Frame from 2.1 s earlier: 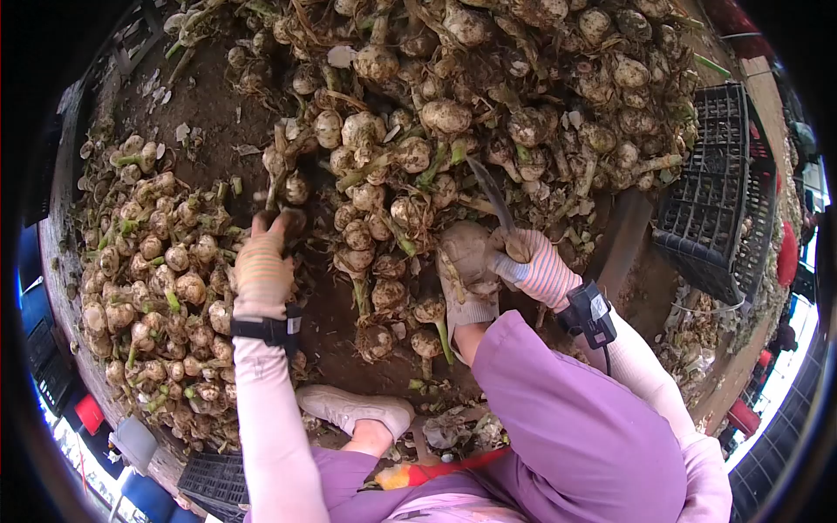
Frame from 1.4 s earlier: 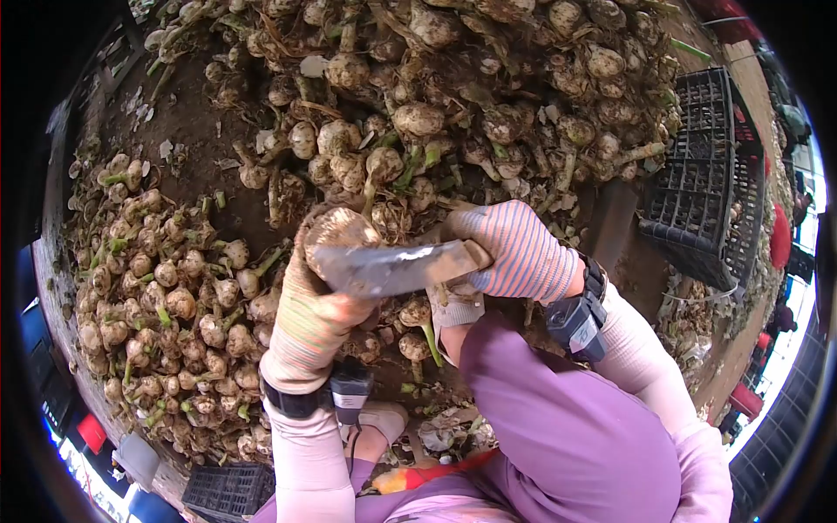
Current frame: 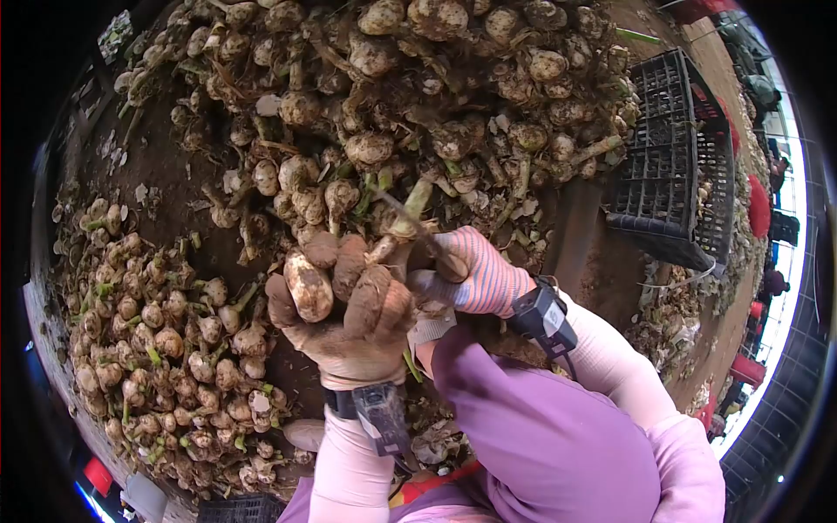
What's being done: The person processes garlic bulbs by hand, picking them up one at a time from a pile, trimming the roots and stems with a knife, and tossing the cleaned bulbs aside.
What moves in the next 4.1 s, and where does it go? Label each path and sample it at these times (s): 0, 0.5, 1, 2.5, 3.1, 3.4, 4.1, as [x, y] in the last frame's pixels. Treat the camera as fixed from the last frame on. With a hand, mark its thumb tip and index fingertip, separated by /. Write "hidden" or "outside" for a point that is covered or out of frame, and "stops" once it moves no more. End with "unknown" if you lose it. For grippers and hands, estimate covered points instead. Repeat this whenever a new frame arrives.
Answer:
curved knife with wooden handle: [418, 229] [449, 200] [424, 236] [438, 215] [449, 250] [442, 207] [338, 312]
muddy garlic bulb: [225, 213] [225, 213] [240, 211] [343, 314] [192, 313] hidden hidden
muddy garlic bulb: hidden hidden hidden [221, 221] [221, 221] [221, 221] [323, 274]
left hand: [265, 276]/[317, 287] [173, 265]/[165, 244] [251, 229]/[231, 215] [372, 330]/[364, 290] [145, 327]/[164, 323] [228, 217]/[204, 186] [350, 319]/[311, 256]
right hand: [414, 282]/[416, 275] [433, 261]/[440, 263] [422, 263]/[419, 255] [444, 246]/[445, 234] [441, 272]/[438, 267] [430, 259]/[433, 262] [400, 299]/[390, 267]

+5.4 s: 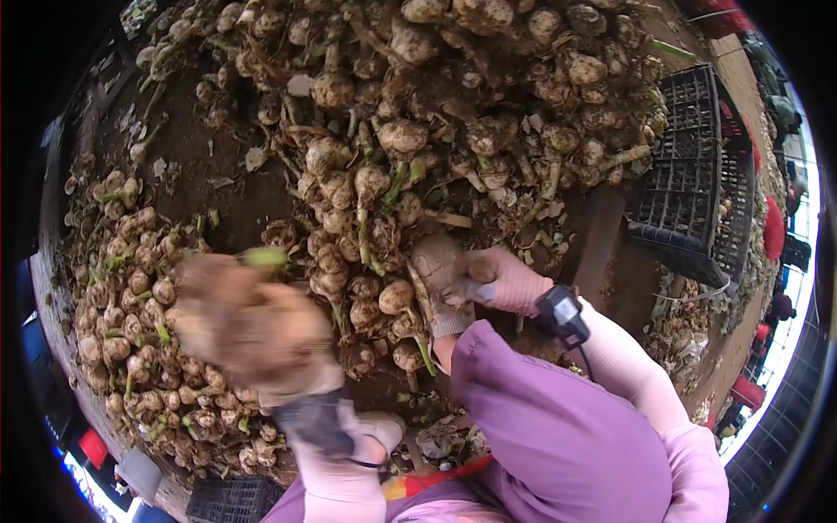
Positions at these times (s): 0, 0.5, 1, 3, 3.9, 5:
curved knife with wooden handle: [468, 267] [455, 224] [374, 295] [478, 206] [393, 259] [498, 201]
muddy garlic bulb: [280, 235] [308, 249] [342, 265] hidden hidden hidden
left hand: [182, 326]/[181, 315] [274, 266]/[256, 217] [381, 322]/[381, 264] [273, 262]/[254, 233] [332, 283]/[320, 248] [212, 153]/[196, 132]
right hand: [454, 287]/[457, 287] [451, 273]/[453, 268] [434, 292]/[426, 265] [459, 264]/[457, 263] [443, 277]/[435, 255] [483, 248]/[482, 247]

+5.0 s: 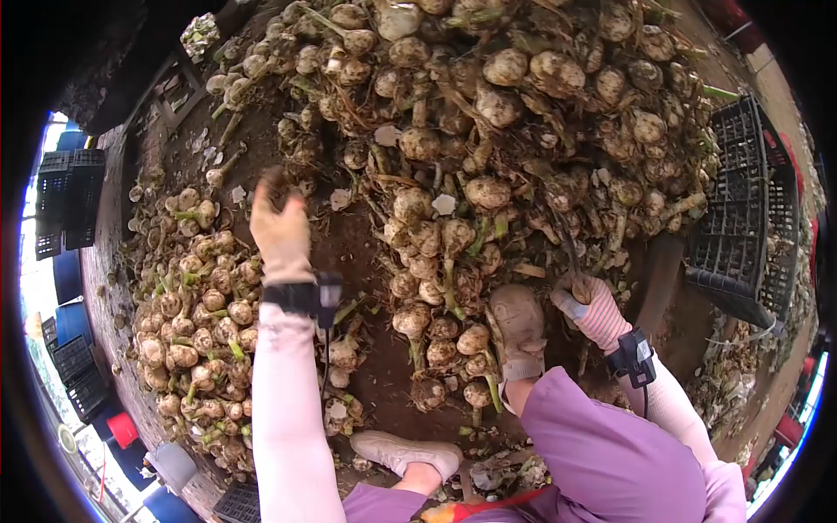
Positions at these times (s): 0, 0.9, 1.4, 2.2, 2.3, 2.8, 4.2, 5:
curved knife with wooden handle: [570, 255] [549, 259] [502, 313] [523, 381] [529, 304] [539, 294] [469, 390] [549, 291]
muddy garlic bulb: hidden [374, 297] [420, 315] [522, 365] [522, 414] [468, 352] hidden hidden
large garlic bulb: [411, 320] [411, 320] [411, 320] [411, 320] [411, 320] hidden [467, 349] [494, 354]
left hand: [302, 193]/[284, 172] [387, 304]/[377, 274] [433, 331]/[416, 285] [548, 401]/[531, 357] [541, 432]/[542, 377] [424, 332]/[446, 308] [506, 379]/[463, 316] [495, 410]/[479, 308]
right hand: [555, 299]/[555, 298] [540, 300]/[539, 290] [537, 327]/[532, 307] [542, 347]/[537, 327] [553, 322]/[552, 305] [542, 337]/[538, 328] [528, 368]/[516, 347] [550, 323]/[553, 310]

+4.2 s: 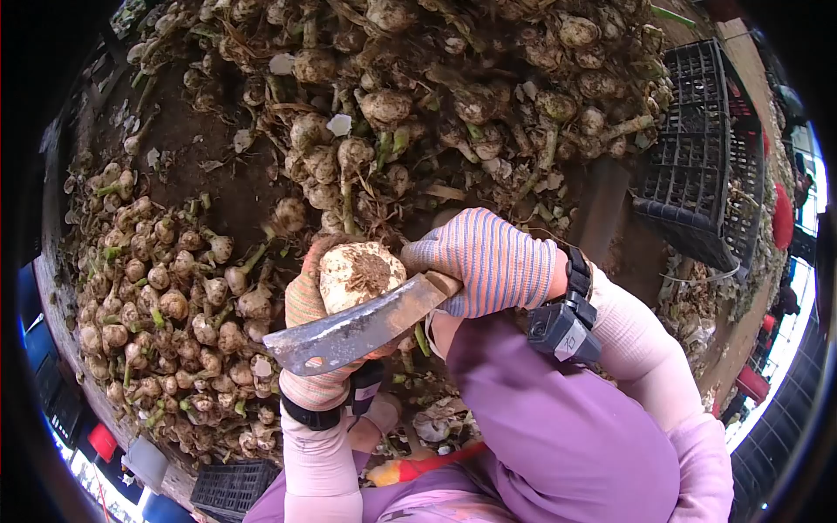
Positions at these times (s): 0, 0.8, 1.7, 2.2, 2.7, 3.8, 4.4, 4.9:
curved knife with wooden handle: [366, 327] [459, 207] [478, 187] [478, 181] [475, 179] hidden [114, 376] [124, 351]
large garlic bulb: [360, 278] [375, 277] [91, 363] hidden hidden hidden hidden hidden
muddy garlic bulb: [289, 216] [289, 216] [289, 216] [289, 216] [245, 256] hidden hidden hidden
bunch of trimmed garlic bulbs: hidden hidden hidden hidden hidden outside [169, 432] [123, 376]
left hand: [399, 310]/[351, 239] [359, 346]/[356, 222] [199, 253]/[177, 216] [288, 243]/[269, 200] [229, 256]/[227, 238] unknown
right hand: [436, 298]/[419, 272] [463, 245]/[467, 231] [465, 244]/[455, 229] stops

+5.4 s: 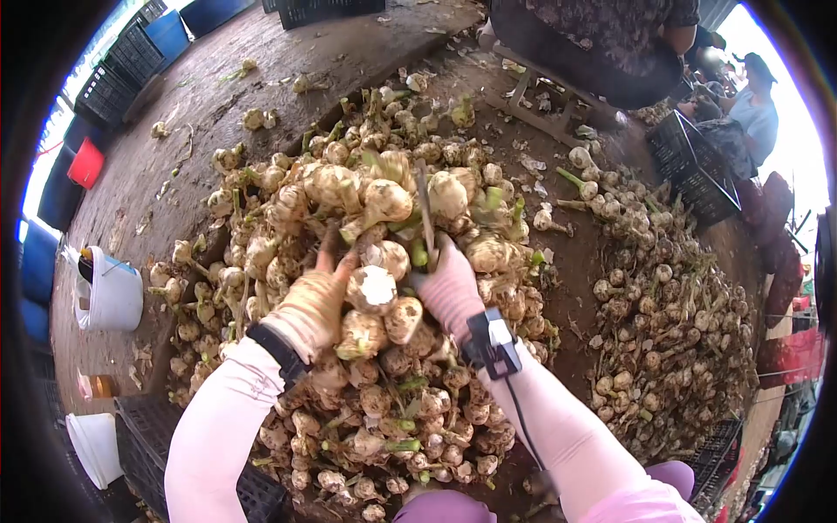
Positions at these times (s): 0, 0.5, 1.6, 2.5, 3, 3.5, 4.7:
curved knife with wooden handle: [426, 216] [429, 162] [378, 174] [376, 231] [316, 369] [642, 449] hidden
bunch of trimmed garlic bulbs: [382, 229] [366, 203] [352, 225] [332, 327] [294, 408] [377, 435] hidden
left hand: [353, 322]/[348, 247] [342, 266]/[344, 182] [335, 299]/[337, 215] [302, 373]/[313, 341] [236, 441]/[225, 400] [397, 481]/[403, 439] unknown
right hand: [411, 272]/[429, 248] [410, 209]/[432, 205] [402, 223]/[421, 196] [397, 280]/[409, 260] [343, 413]/[347, 387] [657, 482]/[668, 455] unknown

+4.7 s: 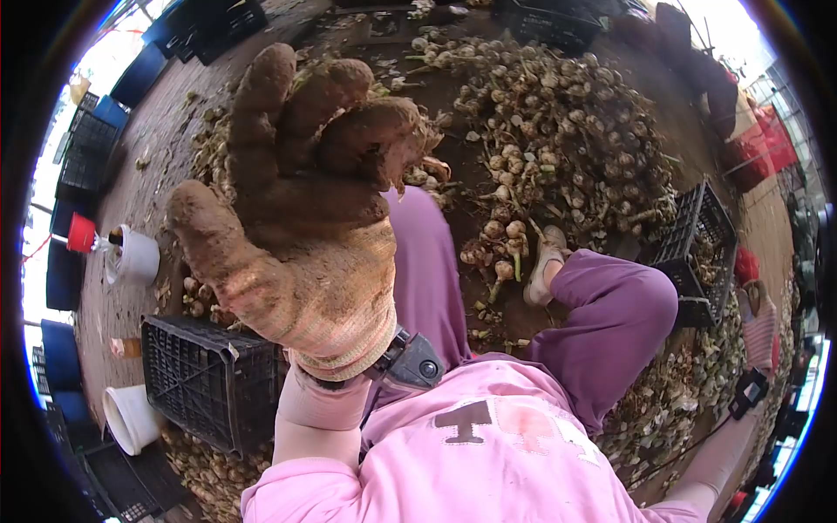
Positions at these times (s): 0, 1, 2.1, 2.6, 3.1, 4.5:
curved knife with wooden handle: hidden [563, 192] [569, 190] [570, 199] [551, 225] [573, 217]
garlic bulb with thick roots: hidden [474, 241] [548, 209] [553, 223] [543, 214] [561, 195]
left hand: [163, 227]/[281, 60] [487, 244]/[458, 233] [561, 222]/[552, 209] [539, 213]/[540, 216] [551, 238]/[558, 224] [567, 200]/[549, 187]
right hand: [744, 294]/[750, 285] [571, 208]/[574, 205] [573, 218]/[569, 202] [567, 210]/[566, 209] [574, 239]/[571, 226] [582, 232]/[584, 232]

